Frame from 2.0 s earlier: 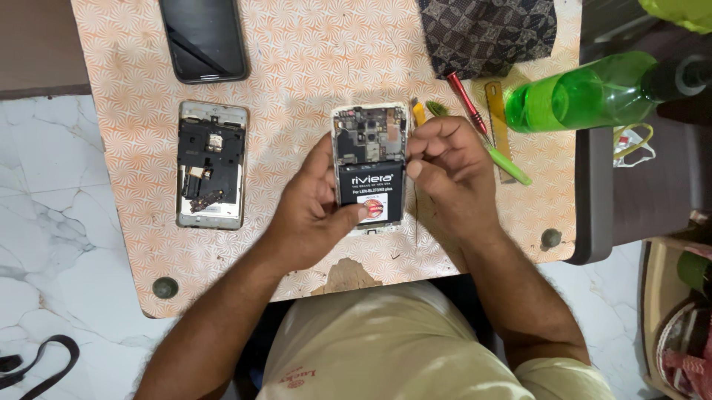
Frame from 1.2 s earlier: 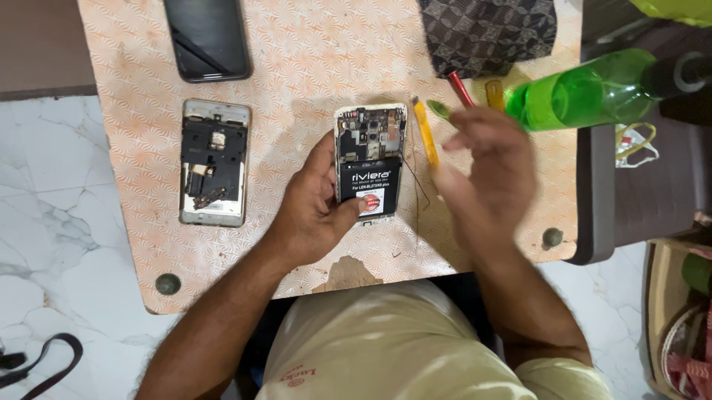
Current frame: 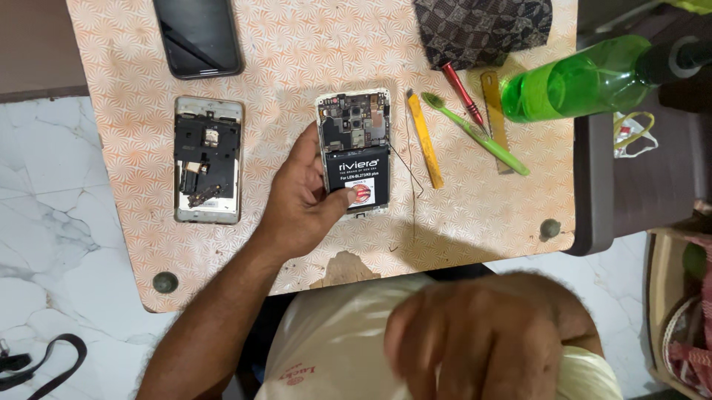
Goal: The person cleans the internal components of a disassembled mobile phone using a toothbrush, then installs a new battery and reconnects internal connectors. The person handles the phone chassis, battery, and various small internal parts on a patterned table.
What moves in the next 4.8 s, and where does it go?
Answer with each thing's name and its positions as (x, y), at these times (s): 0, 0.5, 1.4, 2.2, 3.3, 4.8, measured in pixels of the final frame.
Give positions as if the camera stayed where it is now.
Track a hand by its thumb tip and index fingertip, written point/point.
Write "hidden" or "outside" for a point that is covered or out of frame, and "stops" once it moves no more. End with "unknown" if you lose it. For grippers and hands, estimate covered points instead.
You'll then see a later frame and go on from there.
opened phone chassis with Riviera battery: (355, 152) (357, 151) (354, 139) (367, 146) (353, 156) (364, 168)
left hand: (356, 192)/(341, 116) (355, 190)/(342, 117) (359, 177)/(337, 109) (356, 162)/(351, 121) (352, 165)/(323, 132) (149, 154)/(151, 146)
right hand: outside/(487, 390) (390, 197)/(415, 124) (374, 186)/(374, 156) (384, 180)/(384, 153) (413, 143)/(427, 123) (425, 146)/(437, 134)

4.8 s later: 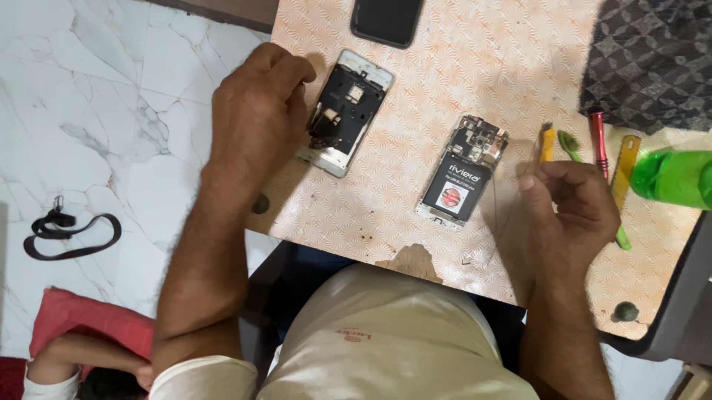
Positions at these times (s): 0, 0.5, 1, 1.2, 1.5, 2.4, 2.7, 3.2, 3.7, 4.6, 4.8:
small flex cable module with metal square: (332, 116) (332, 116) (332, 116) (332, 116) (332, 116) (323, 127) (330, 130) (342, 135) (354, 140) (442, 154) (448, 158)
left hand: (301, 82)/(312, 75) (326, 129)/(326, 114) (329, 127)/(329, 108) (320, 124)/(325, 108) (313, 118)/(323, 110) (304, 112)/(319, 95) (300, 113)/(315, 82) (308, 114)/(315, 78) (320, 119)/(332, 105) (438, 151)/(439, 156) (440, 152)/(441, 158)
right hand: (529, 179)/(546, 172) (530, 178)/(546, 174) (504, 184)/(518, 182) (426, 204)/(438, 207) (348, 148)/(351, 138) (332, 136)/(325, 123) (327, 144)/(318, 126) (334, 143)/(330, 136) (358, 142)/(354, 138) (504, 169)/(509, 161) (549, 175)/(564, 160)

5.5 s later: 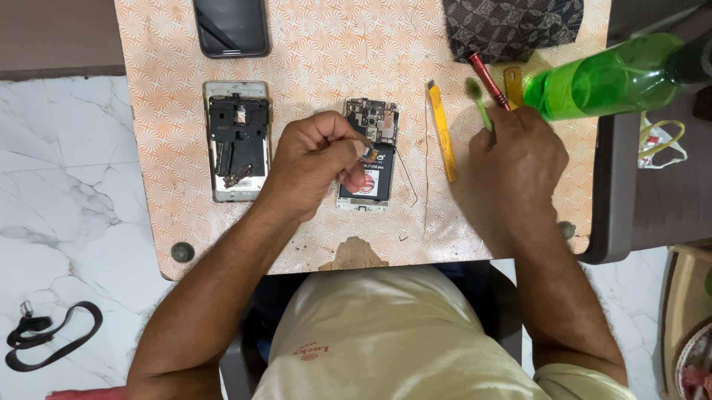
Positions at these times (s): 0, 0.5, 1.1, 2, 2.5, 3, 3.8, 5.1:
green toothbrush: (488, 124) (526, 160) outside (649, 182) (679, 206) (530, 211) (439, 151) (442, 147)
small flex cable module with metal square: (368, 152) hidden hidden hidden hidden (423, 143) (385, 118) (384, 116)
left hand: (357, 143)/(361, 147) (369, 161)/(372, 160) (705, 152)/(699, 152) (659, 157)/(659, 155) (622, 154)/(622, 155) (412, 135)/(414, 144) (375, 114)/(380, 118) (375, 115)/(376, 118)
right hand: (487, 131)/(491, 111) (503, 160)/(539, 145) (669, 176)/outside (631, 160)/(658, 118) (655, 185)/(690, 134) (496, 198)/(517, 162) (441, 158)/(420, 119) (438, 159)/(418, 115)

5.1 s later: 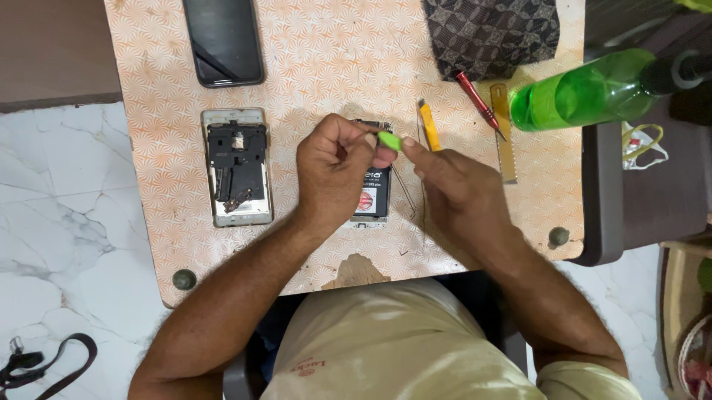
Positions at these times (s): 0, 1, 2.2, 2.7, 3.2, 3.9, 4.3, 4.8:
green toothbrush: (428, 166) (428, 164) (427, 173) (411, 176) (416, 174) (420, 154) (413, 155) (413, 154)
small flex cable module with metal square: (376, 138) (376, 137) (357, 128) (356, 127) (358, 129) stops
left hand: (367, 137)/(369, 140) (367, 139)/(371, 141) (345, 125)/(351, 130) (344, 123)/(349, 129) (342, 126)/(347, 131) (349, 129)/(353, 133) stops
right hand: (428, 173)/(405, 138) (423, 172)/(404, 138) (425, 190)/(398, 155) (415, 196)/(379, 161) (421, 190)/(385, 153) (411, 165)/(392, 130) (406, 162)/(385, 128) (407, 161)/(383, 129)

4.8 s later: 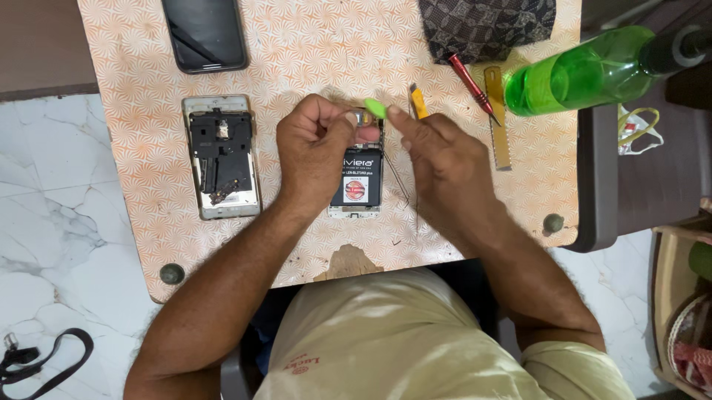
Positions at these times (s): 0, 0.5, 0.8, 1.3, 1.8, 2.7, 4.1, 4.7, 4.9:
green toothbrush: (416, 139) (414, 141) (413, 139) (410, 141) (411, 142) (415, 140) (418, 140) (445, 159) (455, 171)
small flex cable module with metal square: (362, 117) (362, 118) (362, 118) (360, 122) (360, 122) (363, 119) (371, 129) (370, 121) (363, 118)
left hand: (348, 115)/(351, 120) (349, 114)/(352, 121) (348, 115)/(351, 120) (349, 117)/(352, 122) (349, 117)/(352, 121) (350, 116)/(353, 120) (358, 126)/(360, 131) (357, 119)/(357, 121) (353, 117)/(354, 119)
right hand: (409, 146)/(385, 112) (408, 146)/(385, 111) (405, 146)/(380, 114) (404, 148)/(377, 116) (402, 148)/(379, 118) (406, 142)/(387, 111) (406, 141)/(391, 106) (437, 165)/(436, 135) (455, 179)/(452, 153)

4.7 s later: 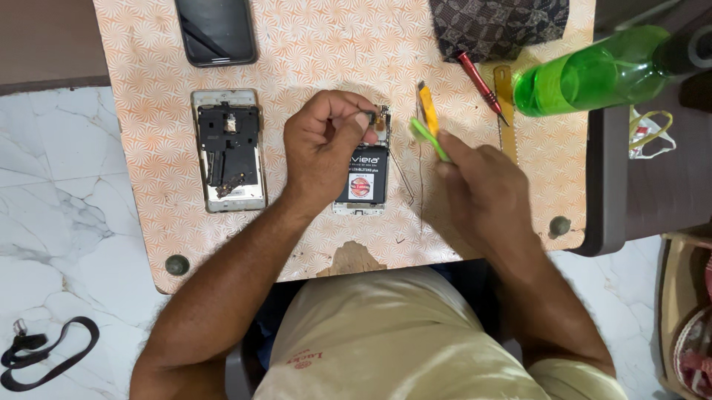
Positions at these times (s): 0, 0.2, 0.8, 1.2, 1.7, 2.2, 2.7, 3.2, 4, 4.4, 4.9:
opened phone chassis with Riviera battery: (363, 159) (363, 159) (363, 159) (363, 159) (363, 159) (355, 172) (363, 160) (369, 157) (374, 157) (380, 150) (379, 145)
green toothbrush: (449, 159) (459, 171) (474, 155) hidden hidden hidden (461, 122) stops
small flex cable module with metal square: (374, 119) (367, 116) (382, 119) (401, 157) (399, 154) (392, 157) (405, 197) (409, 203) (434, 174) (387, 159) (382, 147)
left hand: (361, 117)/(361, 119) (358, 115)/(359, 117) (373, 121)/(369, 128) (388, 150)/(391, 158) (390, 160)/(390, 156) (360, 174)/(348, 141) (365, 213)/(325, 153) (372, 180)/(324, 130) (378, 158)/(385, 130) (369, 155)/(372, 109) (374, 149)/(371, 110)
right hand: (441, 165)/(441, 133) (459, 178)/(456, 152) (459, 162)/(463, 150) (401, 181)/(401, 138) (425, 149)/(401, 139) (400, 160)/(393, 143) (415, 195)/(407, 196) (418, 201)/(411, 204) (442, 178)/(435, 168) (400, 169)/(398, 154) (392, 154)/(405, 128)

